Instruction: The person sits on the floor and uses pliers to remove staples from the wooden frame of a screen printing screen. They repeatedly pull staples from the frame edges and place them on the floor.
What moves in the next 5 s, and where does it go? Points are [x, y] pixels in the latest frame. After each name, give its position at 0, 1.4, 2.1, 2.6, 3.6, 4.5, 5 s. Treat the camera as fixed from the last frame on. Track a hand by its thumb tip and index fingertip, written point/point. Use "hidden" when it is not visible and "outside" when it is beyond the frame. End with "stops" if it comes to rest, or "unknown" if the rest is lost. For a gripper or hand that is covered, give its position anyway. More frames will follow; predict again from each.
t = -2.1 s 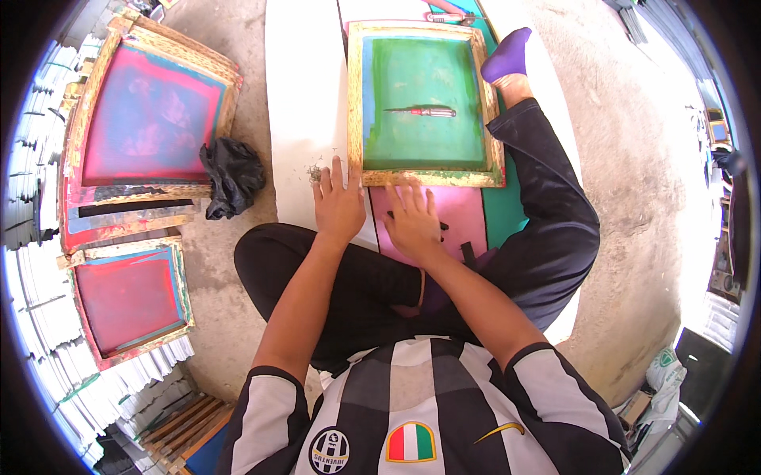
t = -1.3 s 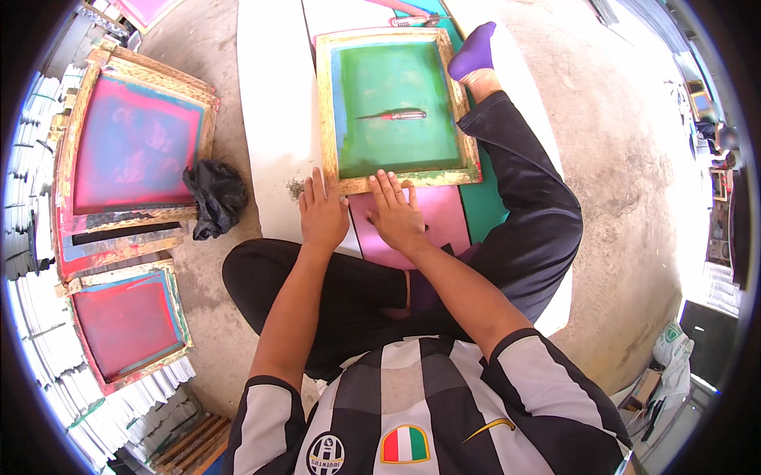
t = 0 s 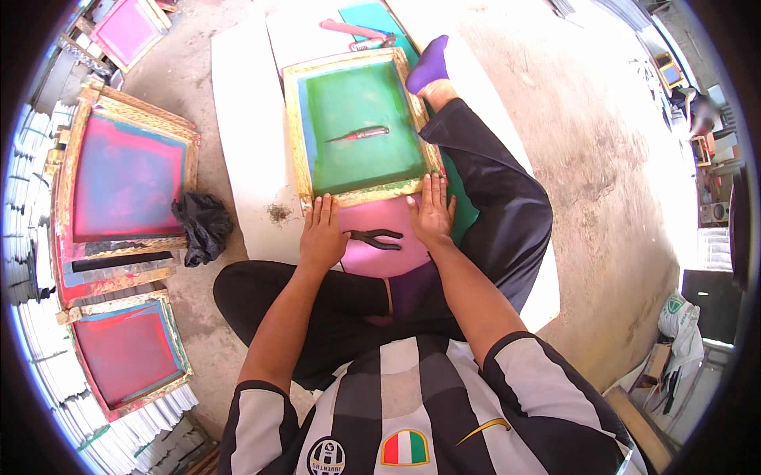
wooden printing screen with green mesh: [361, 128] [360, 129] [379, 128] [379, 128] [378, 135] [401, 162] [397, 159]
black pliers: [373, 237] [373, 237] [377, 234] [390, 239] [399, 169] [395, 209] [395, 209]
left hand: [347, 234]/[334, 200] [317, 203]/[306, 197] [334, 219]/[334, 195] [352, 224]/[358, 200] [374, 221]/[334, 196] [354, 239]/[336, 205] [350, 237]/[338, 208]
right hand: [408, 198]/[430, 175] [428, 172]/[446, 171] [385, 247]/[389, 225] [411, 248]/[400, 226] [419, 184]/[423, 160] [422, 251]/[431, 231] [392, 237]/[396, 225]

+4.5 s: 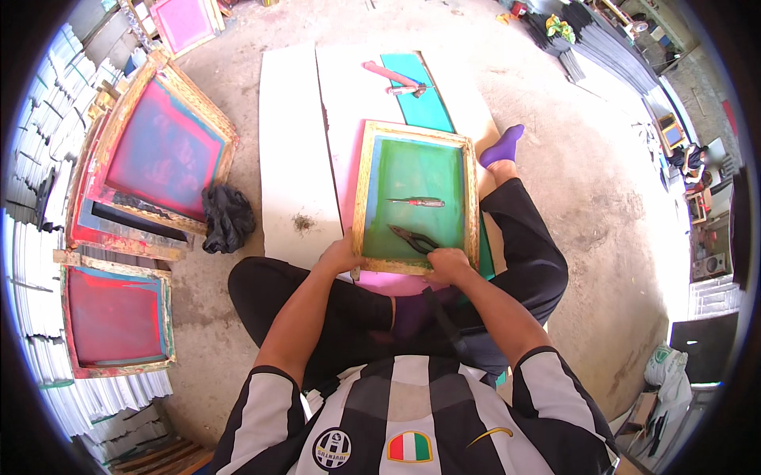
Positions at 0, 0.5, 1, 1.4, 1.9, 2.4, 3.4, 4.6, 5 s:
wooden printing screen with green mesh: [417, 198] [414, 195] [403, 197] stops
screwdriver with red and clear handle: [417, 201] [417, 201] [406, 203] [408, 204] [377, 251] [369, 251] stops
left hand: [365, 261]/[354, 229] [362, 258]/[355, 231] [361, 265]/[349, 259] [356, 270]/[343, 267] [351, 263]/[343, 261] [361, 279]/[345, 278] stops
right hand: [426, 280]/[436, 264] [402, 263]/[406, 253] [412, 219]/[411, 202] [411, 216]/[409, 205] [385, 263]/[378, 251] [382, 263]/[374, 253] [382, 266]/[372, 257] stops

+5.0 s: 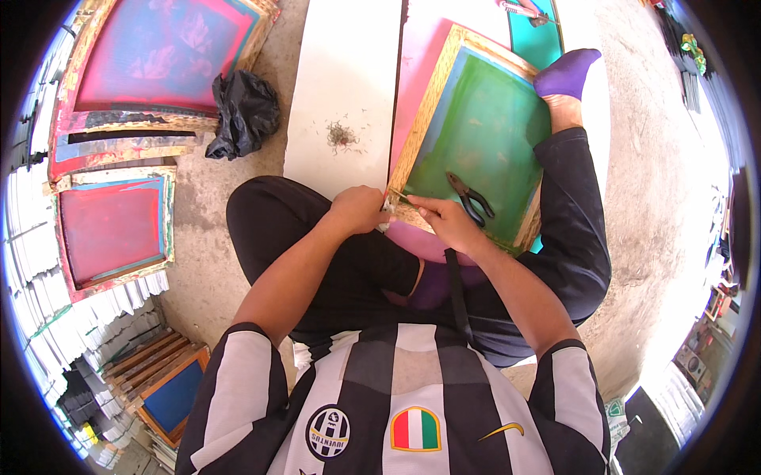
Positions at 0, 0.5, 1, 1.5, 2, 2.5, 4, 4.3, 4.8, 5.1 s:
screwdriver with red and clear handle: [409, 199] [411, 198] [411, 197] [411, 197] [408, 191] [407, 193] [413, 189] stops
right hand: [421, 211]/[409, 198] [423, 204]/[412, 193] [421, 203]/[409, 191] [421, 200]/[410, 190] [426, 210]/[416, 192] [422, 215]/[408, 190] [421, 195]/[434, 196] [418, 192]/[431, 195] [429, 204]/[421, 183] [428, 206]/[421, 184]

